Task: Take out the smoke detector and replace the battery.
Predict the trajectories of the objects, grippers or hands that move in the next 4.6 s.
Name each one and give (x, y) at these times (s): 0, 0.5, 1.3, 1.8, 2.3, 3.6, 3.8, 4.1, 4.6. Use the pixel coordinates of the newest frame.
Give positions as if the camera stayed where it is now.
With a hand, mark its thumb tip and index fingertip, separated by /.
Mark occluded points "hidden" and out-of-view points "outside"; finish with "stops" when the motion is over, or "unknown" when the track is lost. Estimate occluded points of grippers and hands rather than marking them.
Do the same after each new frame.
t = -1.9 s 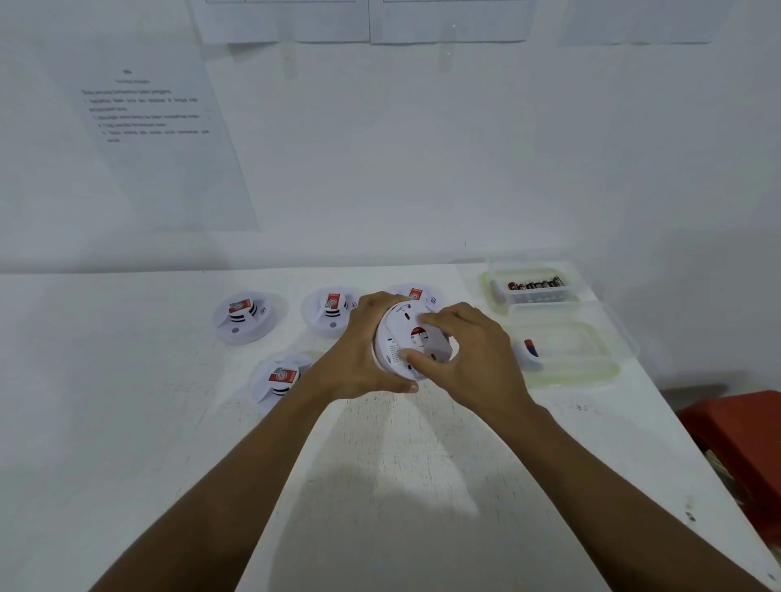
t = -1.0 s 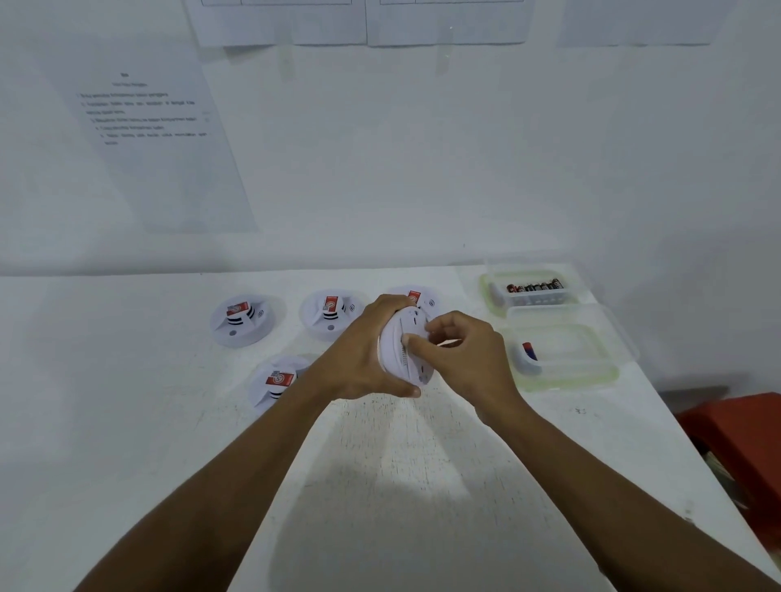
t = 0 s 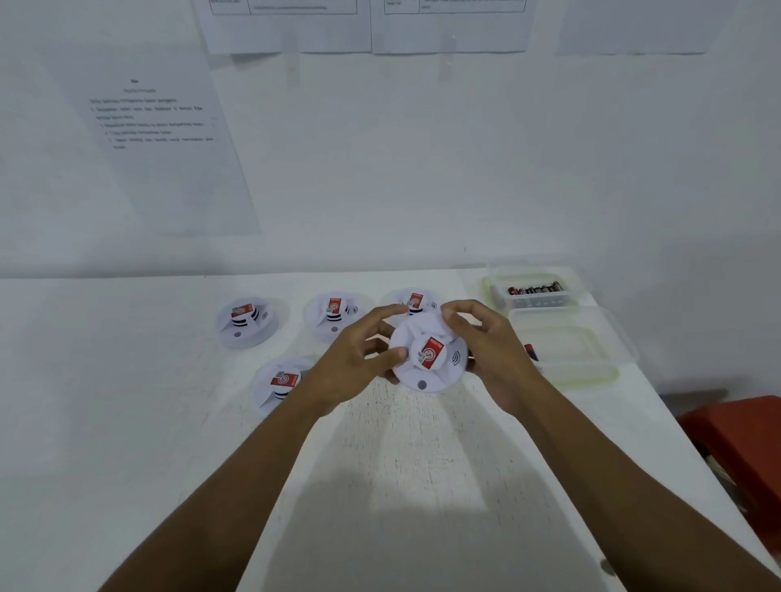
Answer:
white smoke detector: (428, 353) (415, 361) (419, 372) stops
left hand: (406, 346)/(406, 309) (398, 361)/(395, 329) (410, 378)/(403, 344) stops
right hand: (446, 312)/(438, 310) (417, 380)/(431, 338) (422, 392)/(435, 349) (423, 392)/(433, 350) (436, 381)/(436, 349) stops

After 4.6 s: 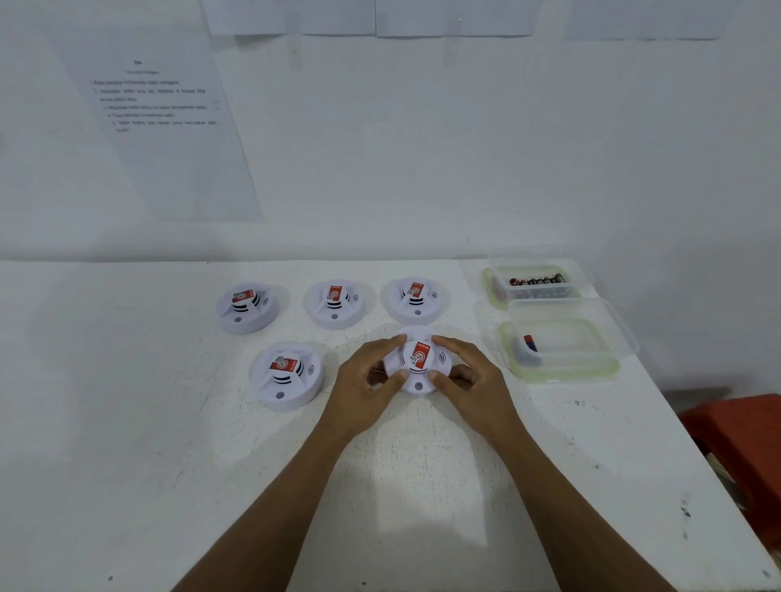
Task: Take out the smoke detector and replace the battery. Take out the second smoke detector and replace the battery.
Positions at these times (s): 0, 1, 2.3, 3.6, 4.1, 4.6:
white smoke detector: (286, 373) (286, 373) (266, 359) (265, 349) (272, 358) (233, 366)
left hand: (406, 369)/(403, 333) (413, 370)/(408, 341) (260, 372)/(263, 325) (276, 387)/(281, 322) (280, 398)/(282, 325) (244, 416)/(243, 332)
right hand: (432, 373)/(438, 339) (425, 373)/(436, 348) (292, 376)/(302, 341) (257, 365)/(291, 312) (258, 377)/(287, 322) (283, 352)/(280, 320)

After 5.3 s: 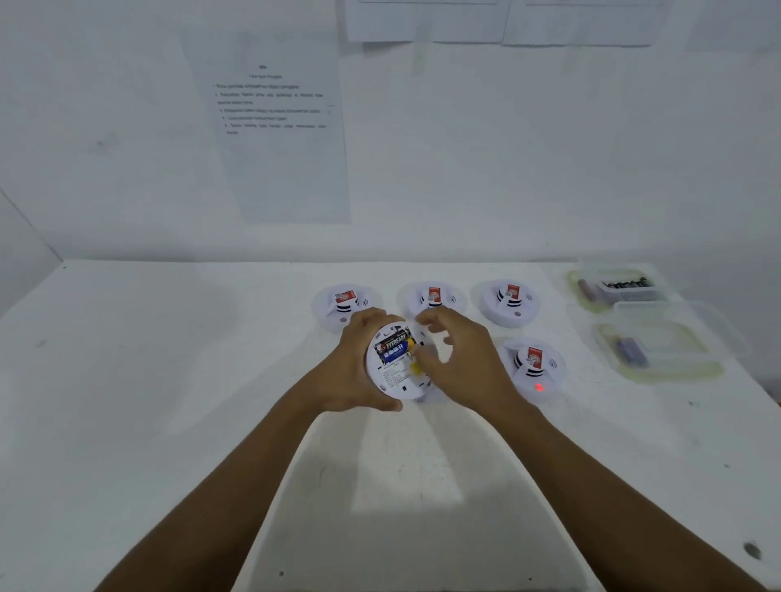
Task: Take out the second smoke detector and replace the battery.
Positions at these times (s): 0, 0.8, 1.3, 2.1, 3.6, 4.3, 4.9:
white smoke detector: (400, 360) (430, 354) (429, 350) (535, 332) (640, 316) (641, 309) (631, 305)
black and gold battery: (392, 342) (431, 334) (429, 330) (580, 305) hidden hidden (656, 345)
blue and yellow battery: (395, 352) (434, 345) (438, 338) (533, 321) (639, 307) (654, 296) (668, 344)
left hand: (405, 412)/(407, 319) (438, 398)/(431, 305) (436, 390)/(431, 313) (539, 380)/(542, 292) (653, 358)/(644, 287) (654, 344)/(643, 283) (640, 351)/(628, 273)
right hand: (416, 346)/(417, 320) (411, 334)/(448, 297) (421, 337)/(428, 312) (577, 299)/(573, 276) (661, 304)/(654, 299) (660, 282)/(675, 281) (665, 327)/(665, 324)

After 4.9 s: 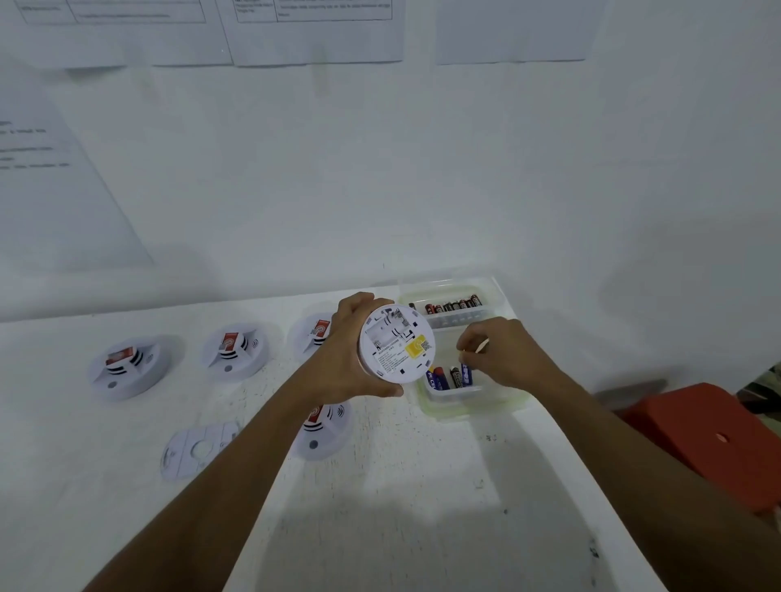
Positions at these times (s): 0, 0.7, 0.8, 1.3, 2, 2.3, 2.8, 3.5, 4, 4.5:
white smoke detector: (397, 343) (381, 310) (382, 309) (382, 310) (386, 322) (387, 330) (375, 329) (379, 323) (386, 335) (384, 349)
red battery: hidden hidden hidden (427, 306) (381, 315) (382, 322) (370, 321) (375, 315) (380, 328) (384, 335)
red battery: hidden hidden hidden hidden hidden hidden hidden (431, 307) (388, 305) (375, 328)
left hand: (405, 395)/(395, 307) (394, 355)/(380, 278) (394, 353)/(380, 277) (394, 353)/(380, 279) (403, 365)/(387, 287) (401, 374)/(389, 295) (383, 372)/(375, 296) (387, 365)/(376, 292) (397, 378)/(386, 302) (395, 399)/(389, 310)
right hand: (461, 356)/(460, 353) (435, 293)/(428, 290) (431, 297)/(425, 293) (426, 296)/(425, 291) (395, 302)/(397, 296) (401, 315)/(398, 306) (431, 291)/(426, 288) (419, 301)/(418, 293) (391, 307)/(391, 300) (356, 342)/(379, 297)

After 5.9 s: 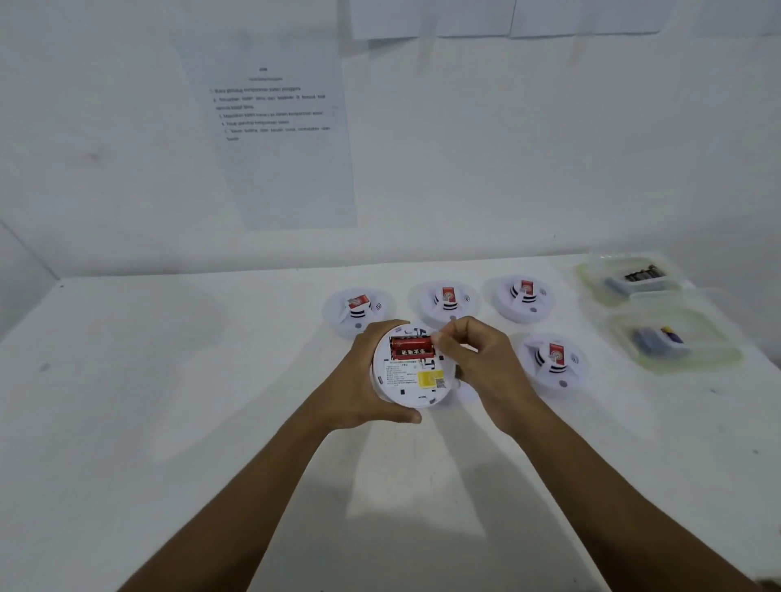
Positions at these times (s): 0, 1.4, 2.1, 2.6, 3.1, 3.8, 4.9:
white smoke detector: (412, 365) (429, 358) (433, 357) (432, 350) (433, 347) (432, 345) (441, 339)
white mounting plate: (459, 393) (439, 352) (444, 350) (444, 344) (440, 342) (438, 339) hidden
red battery: (412, 353) (440, 355) hidden hidden hidden hidden hidden
red battery: (411, 342) (439, 347) hidden hidden hidden hidden hidden
left hand: (423, 416)/(408, 330) (458, 400)/(422, 329) (462, 396)/(426, 338) (453, 390)/(423, 305) (455, 386)/(424, 302) (454, 384)/(428, 301) (472, 375)/(435, 303)
right hand: (435, 337)/(440, 344) (446, 349)/(445, 332) (429, 355)/(443, 321) (426, 348)/(440, 313) (421, 340)/(434, 306) (421, 331)/(443, 319) (442, 323)/(442, 326)

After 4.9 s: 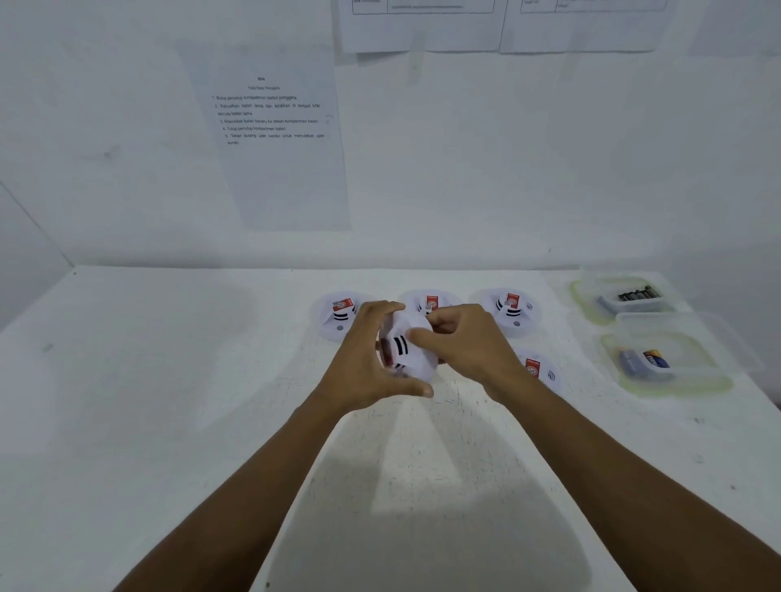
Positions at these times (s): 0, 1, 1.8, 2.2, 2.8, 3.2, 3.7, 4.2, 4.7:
white smoke detector: (408, 345) (419, 345) (411, 369) stops
left hand: (434, 383)/(407, 310) (408, 345)/(405, 315) (402, 375)/(396, 345) (402, 377)/(397, 348) stops
right hand: (408, 329)/(410, 333) (420, 361)/(434, 320) (414, 387)/(425, 346) (415, 389)/(425, 347) (417, 388)/(426, 350) (423, 379)/(425, 348) stops

